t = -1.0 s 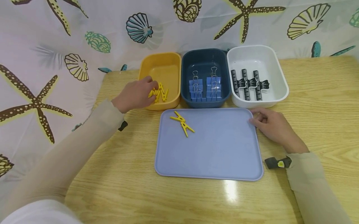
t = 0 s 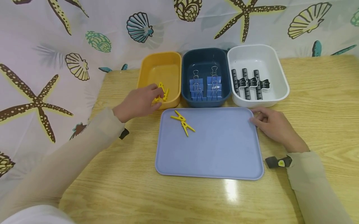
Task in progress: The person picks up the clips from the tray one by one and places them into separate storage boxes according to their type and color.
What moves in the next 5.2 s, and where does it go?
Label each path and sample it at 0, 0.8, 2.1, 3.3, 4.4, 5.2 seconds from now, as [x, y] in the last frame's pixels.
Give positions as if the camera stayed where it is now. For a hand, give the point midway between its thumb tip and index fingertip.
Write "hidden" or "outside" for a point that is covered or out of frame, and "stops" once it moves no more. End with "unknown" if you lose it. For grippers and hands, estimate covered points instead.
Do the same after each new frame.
left hand: [163, 103] [169, 110] [177, 118] [180, 121] [177, 122] [181, 122]

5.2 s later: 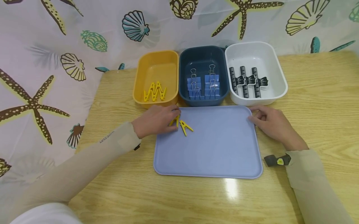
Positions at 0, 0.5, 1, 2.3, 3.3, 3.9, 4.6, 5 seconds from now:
yellow clothespin: [176, 120] [177, 120] [176, 120] [170, 114] [167, 106] [168, 103] [165, 96] [165, 94]
left hand: [179, 122] [180, 121] [179, 120] [176, 115] [173, 108] [173, 104] [172, 99] [172, 97]

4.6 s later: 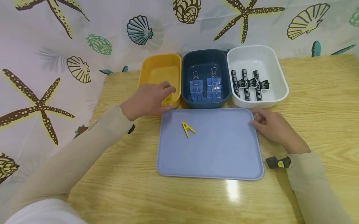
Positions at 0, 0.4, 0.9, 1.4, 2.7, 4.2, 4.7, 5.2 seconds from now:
yellow clothespin: [168, 98] [169, 96] [168, 94] [167, 91] [168, 85] [170, 81] stops
left hand: [175, 101] [175, 99] [174, 97] [173, 94] [175, 88] stops

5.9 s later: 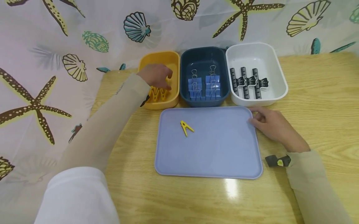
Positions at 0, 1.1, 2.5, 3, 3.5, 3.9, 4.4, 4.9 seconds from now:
left hand: [171, 86] [173, 88] [165, 86] [162, 88] [162, 91] [162, 94] [165, 100] [170, 104]

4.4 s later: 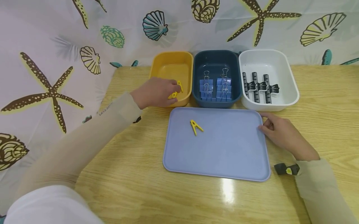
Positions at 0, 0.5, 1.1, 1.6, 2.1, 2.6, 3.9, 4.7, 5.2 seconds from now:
left hand: [178, 98] [182, 102] [188, 110] [192, 116] [196, 125] [198, 130] [197, 127] [198, 130] [198, 130]

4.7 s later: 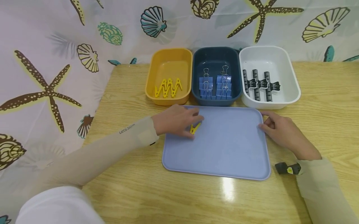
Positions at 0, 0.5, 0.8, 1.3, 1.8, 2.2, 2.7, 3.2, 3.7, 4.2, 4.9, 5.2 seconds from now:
yellow clothespin: [195, 129] [194, 129] [194, 130] [194, 130] [194, 130] [194, 130] [192, 129] [189, 126] [189, 123] [188, 120] [186, 116] [185, 113]
left hand: [198, 129] [197, 128] [197, 128] [197, 129] [197, 129] [196, 129] [195, 128] [192, 125] [192, 123] [191, 120] [189, 116] [188, 114]

